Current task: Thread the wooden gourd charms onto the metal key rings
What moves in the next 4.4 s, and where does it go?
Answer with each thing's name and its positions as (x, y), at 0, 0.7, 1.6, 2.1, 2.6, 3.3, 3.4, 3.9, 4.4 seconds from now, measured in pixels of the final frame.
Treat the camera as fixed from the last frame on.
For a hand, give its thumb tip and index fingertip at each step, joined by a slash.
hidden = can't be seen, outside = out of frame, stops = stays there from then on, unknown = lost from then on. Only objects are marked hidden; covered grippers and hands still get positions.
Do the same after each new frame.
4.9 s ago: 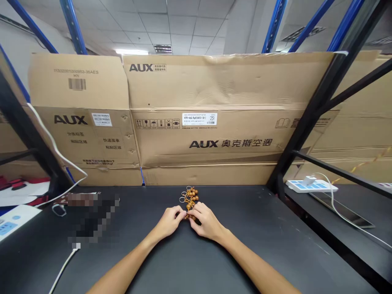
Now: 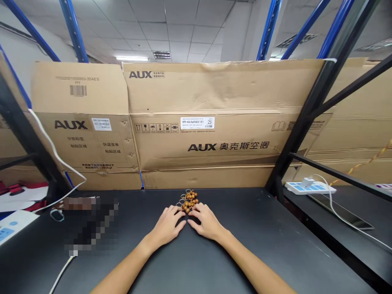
metal key ring: (179, 205) (179, 205) (178, 210) (178, 213) (187, 224) (188, 222) (188, 222) stops
left hand: (184, 221)/(186, 217) (180, 215)/(174, 201) (180, 213)/(180, 204) (181, 216)/(184, 212) (188, 225)/(188, 225) (187, 222)/(189, 224) (188, 222)/(189, 223) (190, 223)/(187, 226) (189, 221)/(187, 227)
right hand: (190, 220)/(191, 218) (197, 211)/(201, 197) (202, 210)/(203, 202) (200, 212)/(199, 210) (195, 219)/(193, 219) (191, 221)/(190, 222) (191, 221)/(190, 222) (192, 218)/(191, 220) (191, 217)/(190, 219)

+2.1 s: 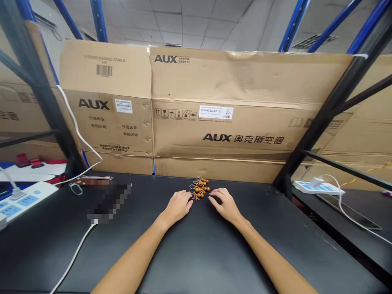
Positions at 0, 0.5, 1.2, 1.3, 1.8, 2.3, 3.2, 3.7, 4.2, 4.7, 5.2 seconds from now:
wooden gourd charm: (201, 190) (201, 190) (201, 190) (201, 190) (201, 190) (201, 190) (201, 190) (200, 190) (206, 205) (206, 204) hidden
metal key ring: (192, 196) (202, 205) (202, 203) (202, 203) (203, 202) (203, 201) (192, 194) (187, 191) stops
metal key ring: (192, 187) (192, 187) (192, 187) (192, 187) (192, 187) (192, 187) (192, 187) (192, 187) (202, 199) (200, 203) (202, 203)
left hand: (192, 201)/(194, 198) (199, 208)/(199, 209) (199, 206)/(200, 208) (199, 206)/(200, 208) (202, 207)/(199, 210) (201, 205)/(199, 211) (198, 201)/(196, 207) (194, 201)/(196, 194) (198, 205)/(202, 204) (198, 205)/(198, 208) (201, 205)/(200, 209)
right hand: (211, 198)/(209, 197) (206, 205)/(204, 205) (202, 205)/(202, 207) (202, 205)/(201, 207) (203, 203)/(202, 205) (203, 202)/(202, 203) (207, 201)/(206, 202) (203, 200)/(198, 191) (207, 200)/(202, 199) (205, 204)/(205, 206) (205, 202)/(205, 205)

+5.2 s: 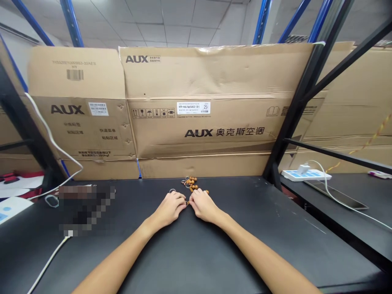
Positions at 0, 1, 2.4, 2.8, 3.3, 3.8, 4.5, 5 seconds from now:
wooden gourd charm: (194, 187) (194, 187) (188, 203) (187, 203) (188, 200) (190, 199) (192, 196) hidden
left hand: (185, 204)/(185, 208) (186, 204)/(185, 210) (183, 204)/(185, 203) (185, 203)/(186, 206) (184, 203)/(184, 207) (184, 205)/(185, 209) (178, 200)/(180, 198) (174, 195)/(177, 191)
right hand: (191, 201)/(191, 204) (189, 202)/(189, 205) (187, 202)/(189, 202) (188, 200)/(188, 202) (190, 197)/(191, 200) (192, 196)/(193, 199) (193, 198)/(191, 193) (197, 192)/(195, 193)

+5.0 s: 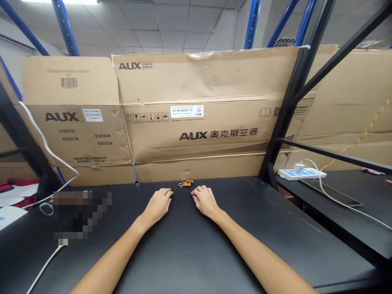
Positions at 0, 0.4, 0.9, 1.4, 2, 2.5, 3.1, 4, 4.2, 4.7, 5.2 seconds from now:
wooden gourd charm: (187, 185) (189, 184) (185, 201) (182, 203) (182, 203) (182, 205) (183, 202) (181, 202) (180, 202) (187, 200) hidden
metal key ring: (180, 185) (179, 192) (176, 204) (177, 209) (176, 207) (175, 207) (177, 206) (177, 208) (177, 206) hidden hidden
left hand: (171, 198)/(175, 194) (184, 196)/(187, 190) (176, 213)/(180, 207) (177, 211)/(176, 214) (175, 209)/(175, 214) (177, 210)/(174, 211) (176, 209)/(176, 214) (179, 212)/(178, 218) (178, 211)/(178, 216) (173, 207)/(171, 212) (178, 196)/(182, 192)
right hand: (195, 195)/(192, 196) (194, 194)/(195, 193) (184, 205)/(184, 204) (183, 204)/(183, 207) (182, 207)/(182, 208) (181, 207)/(180, 209) (183, 205)/(183, 206) (182, 206)/(182, 208) (182, 206)/(181, 208) (188, 200)/(188, 200) (192, 199)/(190, 198)

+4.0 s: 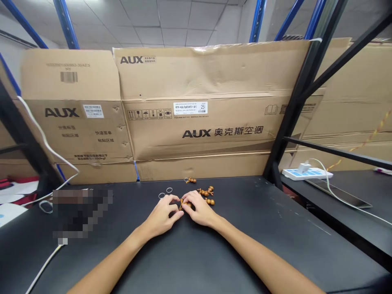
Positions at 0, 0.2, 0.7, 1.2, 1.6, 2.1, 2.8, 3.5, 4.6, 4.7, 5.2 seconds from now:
wooden gourd charm: (192, 180) (192, 180) (192, 180) (192, 180) (191, 181) (185, 205) (184, 206) (185, 204) (194, 199) (195, 197) hidden
metal key ring: (187, 180) (187, 180) (187, 180) (187, 180) (187, 182) (181, 208) (180, 206) (184, 207) hidden hidden hidden
bunch of wooden gourd charms: (208, 195) (208, 195) (208, 192) (209, 189) (209, 192) (209, 195) (209, 195) (209, 195) (199, 196) (199, 195) (203, 194)
left hand: (181, 211)/(180, 217) (180, 210)/(180, 216) (175, 207)/(173, 212) (180, 196)/(184, 191) (187, 191)/(191, 187) (180, 214)/(185, 209) (181, 211)/(178, 215) (181, 210)/(183, 214) (172, 202)/(175, 193) (171, 201)/(174, 194) (161, 195)/(163, 192)
right hand: (184, 205)/(184, 208) (183, 205)/(183, 208) (190, 199)/(190, 200) (194, 198)/(192, 197) (199, 197)/(196, 192) (189, 203)/(187, 205) (186, 204)/(185, 206) (188, 201)/(187, 204) (188, 201)/(193, 190) (190, 199)/(193, 192) (199, 192)/(197, 190)

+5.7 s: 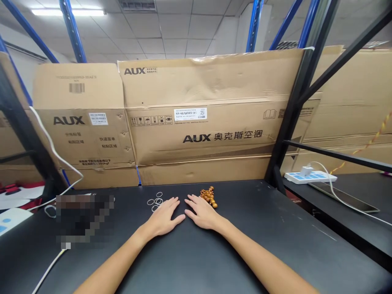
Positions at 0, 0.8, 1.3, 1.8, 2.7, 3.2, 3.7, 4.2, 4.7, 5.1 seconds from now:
bunch of wooden gourd charms: (209, 196) (209, 196) (209, 196) (209, 196) (206, 194) (200, 197) stops
left hand: (184, 217)/(182, 202) (184, 223)/(181, 202) (185, 221)/(183, 203) (185, 221)/(182, 204) (180, 214)/(180, 206) (178, 211)/(183, 210) (179, 209)/(181, 213) (179, 205)/(180, 210) (179, 206)/(180, 213) (180, 206)/(180, 214)
right hand: (186, 212)/(184, 201) (185, 214)/(184, 201) (185, 214)/(185, 201) (185, 215)/(185, 201) (208, 198)/(206, 195) (199, 205)/(195, 201) (194, 205)/(193, 203) (190, 208)/(185, 206) (187, 206)/(184, 206) (187, 206)/(185, 205)

